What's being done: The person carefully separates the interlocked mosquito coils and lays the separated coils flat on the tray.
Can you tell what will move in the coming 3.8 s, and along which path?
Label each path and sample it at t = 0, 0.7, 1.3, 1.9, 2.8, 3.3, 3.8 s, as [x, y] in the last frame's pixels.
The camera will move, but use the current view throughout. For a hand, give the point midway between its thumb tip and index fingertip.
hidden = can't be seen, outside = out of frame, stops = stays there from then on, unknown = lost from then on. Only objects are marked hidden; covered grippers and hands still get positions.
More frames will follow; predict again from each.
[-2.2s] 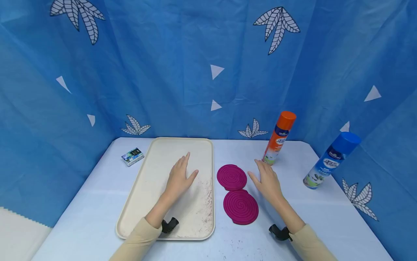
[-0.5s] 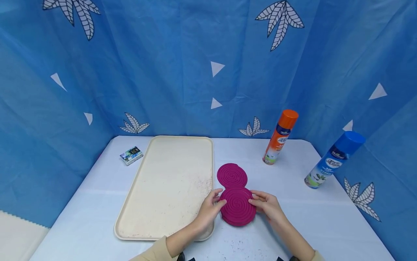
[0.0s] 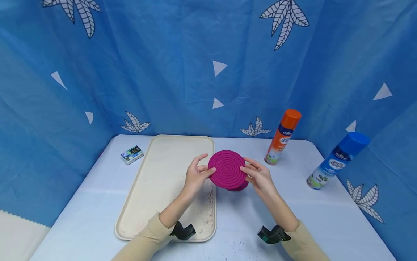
magenta spiral mosquito coil: [227, 169] [221, 152] [218, 152] [217, 153] [212, 150] [215, 144] [213, 143]
magenta spiral mosquito coil: [227, 169] [221, 152] [221, 152] [221, 154] [224, 151] [227, 145] [229, 143]
left hand: [211, 162] [216, 158] [216, 157] [213, 154] [206, 151] stops
right hand: [243, 163] [229, 150] [226, 148] [224, 152] [228, 153] [230, 151] [234, 149]

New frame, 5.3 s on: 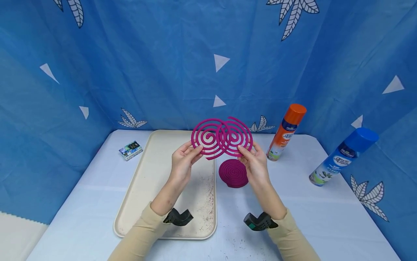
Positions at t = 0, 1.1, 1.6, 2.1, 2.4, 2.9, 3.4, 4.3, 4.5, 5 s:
magenta spiral mosquito coil: [209, 138] [210, 145] [207, 163] [202, 151] [203, 152] [189, 142] [171, 148] [164, 151] stops
magenta spiral mosquito coil: [235, 137] [235, 150] [236, 161] [236, 149] [237, 150] [239, 145] [231, 148] [207, 150] [202, 148] [196, 150]
left hand: [199, 143] [196, 141] [203, 148] [193, 140] [194, 141] [177, 134] [159, 144] [153, 147] [153, 145] [156, 141]
right hand: [242, 142] [246, 139] [241, 147] [248, 140] [249, 139] [253, 138] [244, 142] [218, 144] [212, 142] [205, 144]

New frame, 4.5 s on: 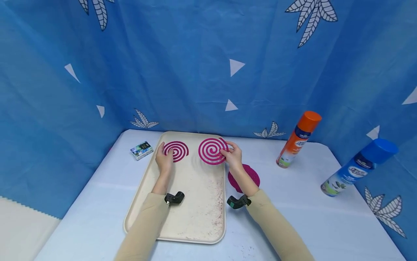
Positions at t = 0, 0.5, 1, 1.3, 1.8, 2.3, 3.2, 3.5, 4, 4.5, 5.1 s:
magenta spiral mosquito coil: [244, 178] [244, 178] [244, 178] [244, 178] [244, 178] [245, 179] [238, 155] [241, 157] [237, 155] [235, 156] [231, 148]
magenta spiral mosquito coil: [244, 178] [244, 178] [244, 178] [244, 178] [244, 178] [245, 179] [238, 155] [241, 157] [240, 157] [241, 161] [240, 154]
left hand: [165, 146] [168, 142] [171, 142] [182, 145] [225, 163] [232, 170] [230, 154] [234, 158] [234, 158] [228, 154] [219, 151]
right hand: [223, 145] [215, 147] [218, 143] [233, 147] [262, 166] [259, 174] [248, 154] [250, 154] [250, 151] [245, 154] [249, 154]

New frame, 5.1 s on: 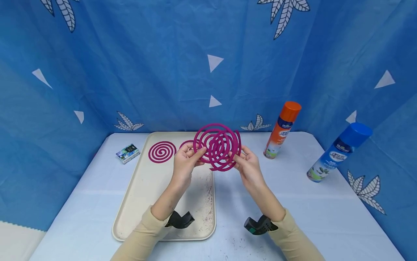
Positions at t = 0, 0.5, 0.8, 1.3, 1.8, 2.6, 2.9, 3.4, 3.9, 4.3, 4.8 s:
magenta spiral mosquito coil: [214, 144] [214, 143] [211, 139] [210, 140] [210, 142] [213, 143] [211, 145] [211, 137] [207, 139] [208, 134] [205, 138]
magenta spiral mosquito coil: [224, 149] [229, 148] [225, 143] [226, 143] [230, 143] [235, 140] [238, 141] [239, 140] [237, 142] [237, 140] [234, 143]
left hand: [202, 148] [199, 145] [196, 142] [195, 140] [194, 139] [198, 141] [196, 140] [196, 139] [190, 136] [193, 138] [189, 136]
right hand: [233, 149] [241, 144] [239, 143] [238, 143] [242, 141] [248, 139] stops

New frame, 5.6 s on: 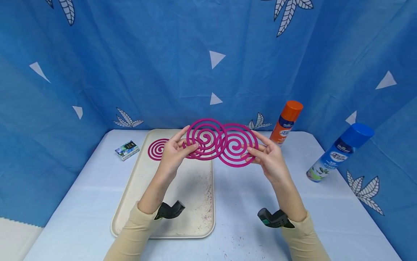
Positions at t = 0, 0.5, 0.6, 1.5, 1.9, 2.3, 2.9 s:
magenta spiral mosquito coil: [207, 138] [209, 133] [208, 136] [203, 139] [186, 144] [162, 167] [157, 176]
magenta spiral mosquito coil: [237, 145] [238, 142] [237, 145] [238, 150] [234, 155] [226, 162] [207, 167]
left hand: [192, 135] [191, 135] [190, 135] [183, 132] [167, 141] [145, 162] [141, 172]
right hand: [251, 138] [253, 137] [252, 138] [254, 139] [249, 146] [240, 154] [217, 162]

